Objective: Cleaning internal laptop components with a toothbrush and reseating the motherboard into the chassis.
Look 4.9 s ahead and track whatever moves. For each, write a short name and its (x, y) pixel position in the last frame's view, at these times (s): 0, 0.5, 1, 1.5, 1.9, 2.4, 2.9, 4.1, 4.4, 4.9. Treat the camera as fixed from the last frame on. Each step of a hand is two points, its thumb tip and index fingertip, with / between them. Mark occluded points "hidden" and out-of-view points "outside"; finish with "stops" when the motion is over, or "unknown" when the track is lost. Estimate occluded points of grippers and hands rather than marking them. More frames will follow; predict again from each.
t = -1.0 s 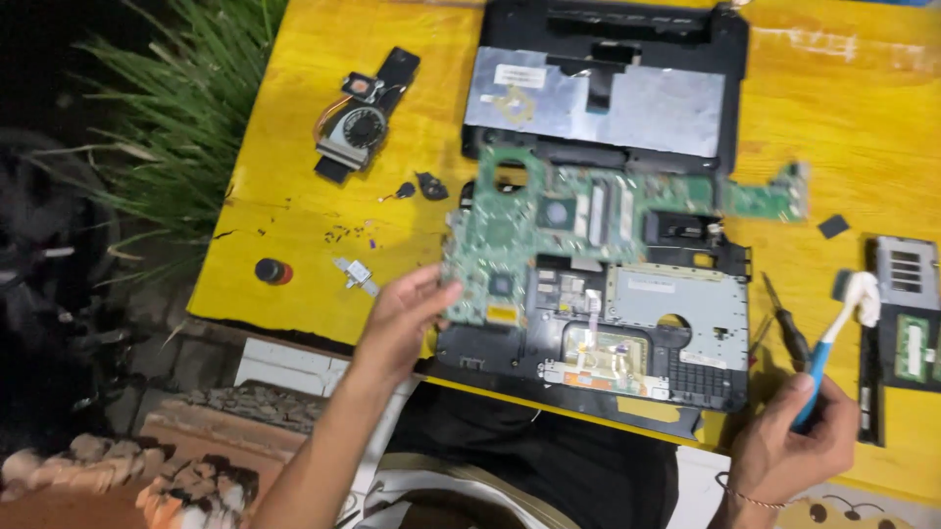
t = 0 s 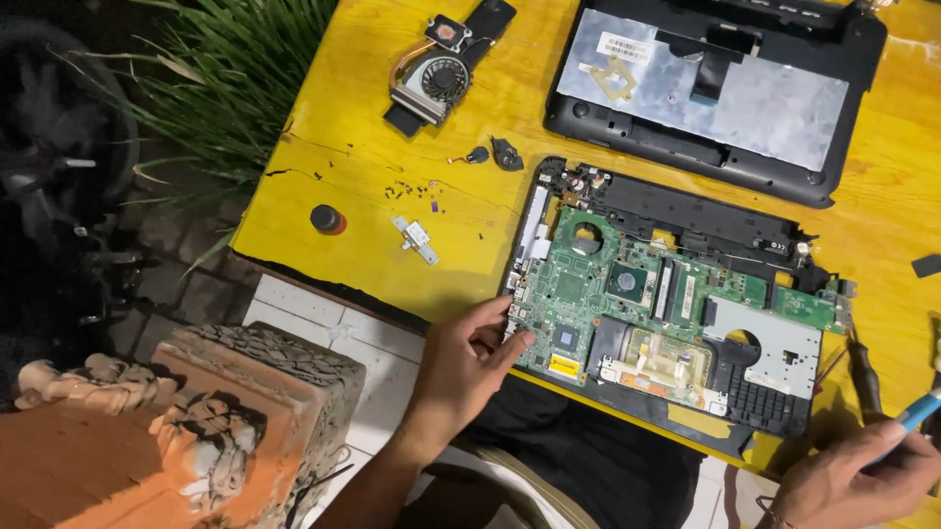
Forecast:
green laptop motherboard: (628, 282) (628, 283) (627, 288) (624, 289) (625, 291) (636, 265) (633, 262) (616, 263) stops
blue and white toothbrush: (919, 411) (870, 395) (745, 427) stops
left hand: (530, 338)/(508, 297) (536, 359)/(514, 308) (503, 320)/(496, 294) (494, 285)/(491, 264) (492, 287)/(498, 265) (490, 287)/(500, 264) (490, 291)/(498, 268) (489, 292)/(495, 269) (489, 291)/(497, 270) (493, 298)/(496, 268)
right hand: (899, 425)/(884, 433) (861, 424)/(882, 431) (687, 357)/(749, 299) (636, 344)/(660, 242) (642, 352)/(658, 242) (656, 319)/(680, 207) (651, 313)/(677, 205) (642, 323)/(652, 199) (642, 320)/(653, 203) (652, 333)/(659, 205)

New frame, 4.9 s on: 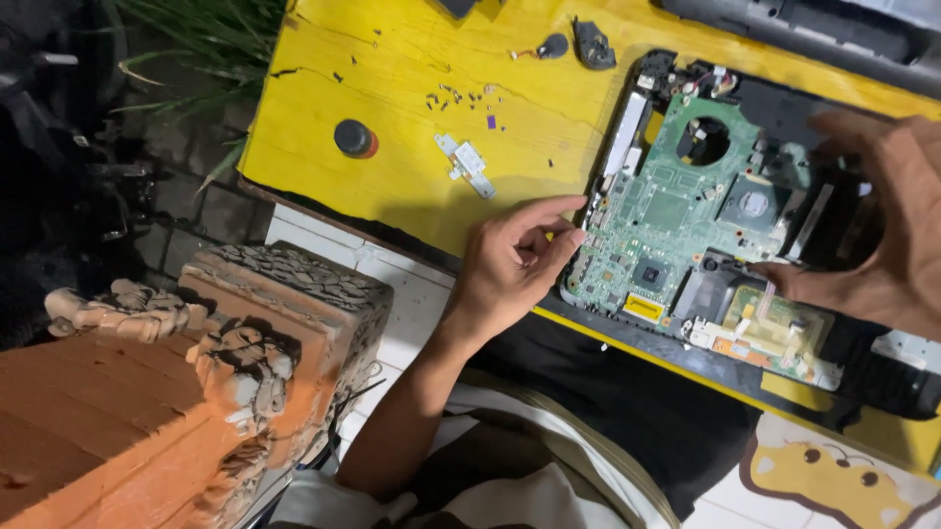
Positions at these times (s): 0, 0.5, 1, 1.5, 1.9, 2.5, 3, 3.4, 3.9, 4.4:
green laptop motherboard: (754, 204) (753, 208) (749, 202) (741, 198) (734, 199) (734, 196) (739, 197) (732, 196) stops
left hand: (579, 241)/(582, 200) (580, 240)/(583, 199) (579, 234)/(581, 194) (578, 237)/(580, 191) (588, 230)/(587, 193) (596, 222)/(591, 186) (598, 228)/(594, 183) (589, 208)/(589, 176) (677, 108)/(677, 61) (694, 57)/(690, 60)
right hand: (774, 286)/(825, 114) (769, 280)/(823, 123) (760, 277)/(841, 107) (758, 278)/(815, 120) (739, 267)/(791, 127) (734, 272)/(780, 131) (736, 265)/(784, 128) (745, 274)/(798, 138) (746, 274)/(813, 127) (745, 283)/(815, 136)

